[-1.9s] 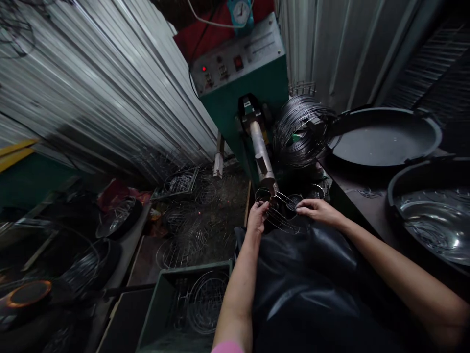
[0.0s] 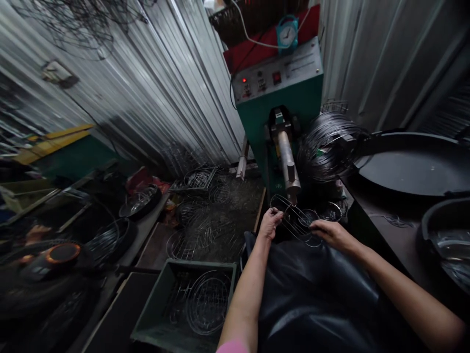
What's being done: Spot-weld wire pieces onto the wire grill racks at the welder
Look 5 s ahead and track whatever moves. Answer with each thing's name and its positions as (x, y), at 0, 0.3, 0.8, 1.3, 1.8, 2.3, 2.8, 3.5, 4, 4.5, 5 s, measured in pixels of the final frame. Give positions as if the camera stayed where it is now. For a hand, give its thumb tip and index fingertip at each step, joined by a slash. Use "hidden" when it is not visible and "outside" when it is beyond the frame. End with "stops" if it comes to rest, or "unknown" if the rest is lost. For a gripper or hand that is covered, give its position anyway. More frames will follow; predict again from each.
left hand: (283, 213)/(276, 212) (286, 213)/(279, 212) (289, 216)/(281, 211) (311, 243)/(296, 226) (307, 236)/(293, 222) (298, 221)/(287, 213) (293, 221)/(285, 217) (282, 213)/(281, 214) (284, 214)/(285, 216) (295, 223)/(292, 206) (293, 223)/(293, 209)
right hand: (313, 232)/(308, 232) (316, 232)/(313, 231) (315, 230)/(313, 229) (317, 236)/(314, 230) (312, 228)/(307, 225) (300, 212)/(297, 213) (318, 225)/(317, 222) (304, 209)/(299, 206) (306, 209)/(300, 205) stops

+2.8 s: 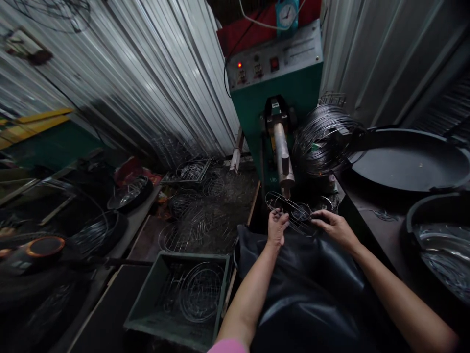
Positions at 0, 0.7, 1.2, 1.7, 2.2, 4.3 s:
left hand: (287, 215)/(279, 211) (276, 206)/(275, 208) (277, 208)/(278, 210) (288, 217)/(286, 199) (286, 217)/(287, 203) (301, 223)/(307, 220)
right hand: (311, 219)/(310, 216) (298, 203)/(293, 200) (299, 203)/(294, 199) (302, 203)/(296, 200) (301, 201)/(293, 199) (463, 273)/(463, 276)

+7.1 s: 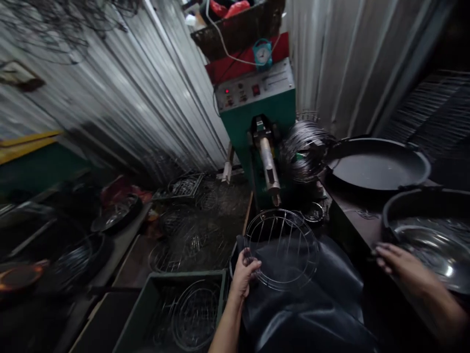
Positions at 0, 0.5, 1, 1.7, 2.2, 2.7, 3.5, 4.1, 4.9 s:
round wire grill rack: (281, 249) (273, 244) (268, 216) (272, 214) (276, 208) (271, 199) (269, 199) (264, 199) (265, 202)
handful of small wire pieces: (375, 254) (341, 257) (342, 258) (333, 254) (335, 243) (287, 213) (284, 211) (279, 211) (311, 229)
left hand: (259, 261)/(249, 250) (252, 261)/(242, 246) (255, 233)/(242, 224) (258, 236)/(247, 228) (260, 221)/(252, 222) (258, 203)/(250, 210) (256, 204)/(248, 211) stops
right hand: (372, 248)/(371, 247) (338, 260)/(338, 257) (336, 259)/(340, 265) (331, 254)/(333, 252) (331, 240)/(331, 239) (283, 213)/(284, 214) (281, 211)/(282, 213) (277, 210)/(277, 213) (309, 229)/(307, 228)

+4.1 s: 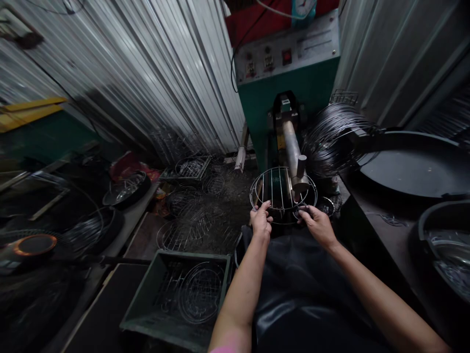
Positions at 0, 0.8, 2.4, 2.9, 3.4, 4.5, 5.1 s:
handful of small wire pieces: (301, 210) (334, 233) hidden hidden hidden (306, 214) (303, 210)
right hand: (299, 210)/(298, 211) (332, 234)/(328, 231) unknown

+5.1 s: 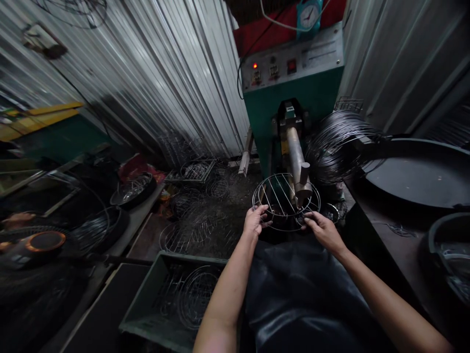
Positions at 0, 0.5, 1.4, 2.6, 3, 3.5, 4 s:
handful of small wire pieces: (305, 217) (306, 214) (334, 255) (351, 276) (350, 274) (304, 224) (305, 222)
left hand: (268, 205)/(262, 207) (267, 204)/(261, 207) (262, 202)/(258, 203) (258, 207)/(254, 211) (261, 210)/(258, 212) (263, 207)/(258, 209) (264, 205)/(258, 209)
right hand: (305, 218)/(303, 217) (305, 215)/(303, 216) (334, 258)/(330, 261) (346, 274)/(344, 275) (344, 270)/(343, 271) (301, 225)/(300, 224) (306, 222)/(304, 221)

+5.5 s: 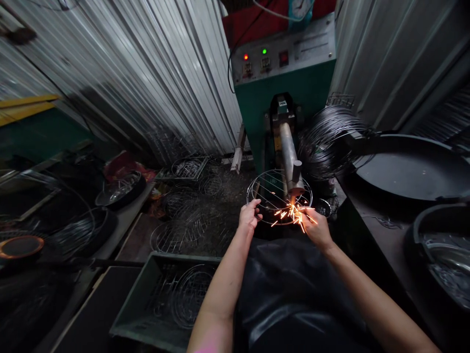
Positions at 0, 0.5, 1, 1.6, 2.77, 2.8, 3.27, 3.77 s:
round wire grill rack: (279, 196) (278, 197) (279, 195) (281, 195) (281, 196) (281, 196) (281, 195) (273, 204)
handful of small wire pieces: (303, 212) (327, 243) (311, 219) (299, 217) hidden hidden (325, 251) (333, 248)
left hand: (261, 198)/(255, 203) (260, 199)/(254, 204) (262, 200)/(255, 205) (266, 199)/(255, 204) (266, 199)/(259, 206) (266, 199)/(259, 206) (260, 192)/(255, 195) (257, 208)/(249, 210)
right hand: (297, 211)/(295, 212) (324, 244)/(322, 240) (308, 221)/(308, 214) (297, 218)/(295, 214) unknown

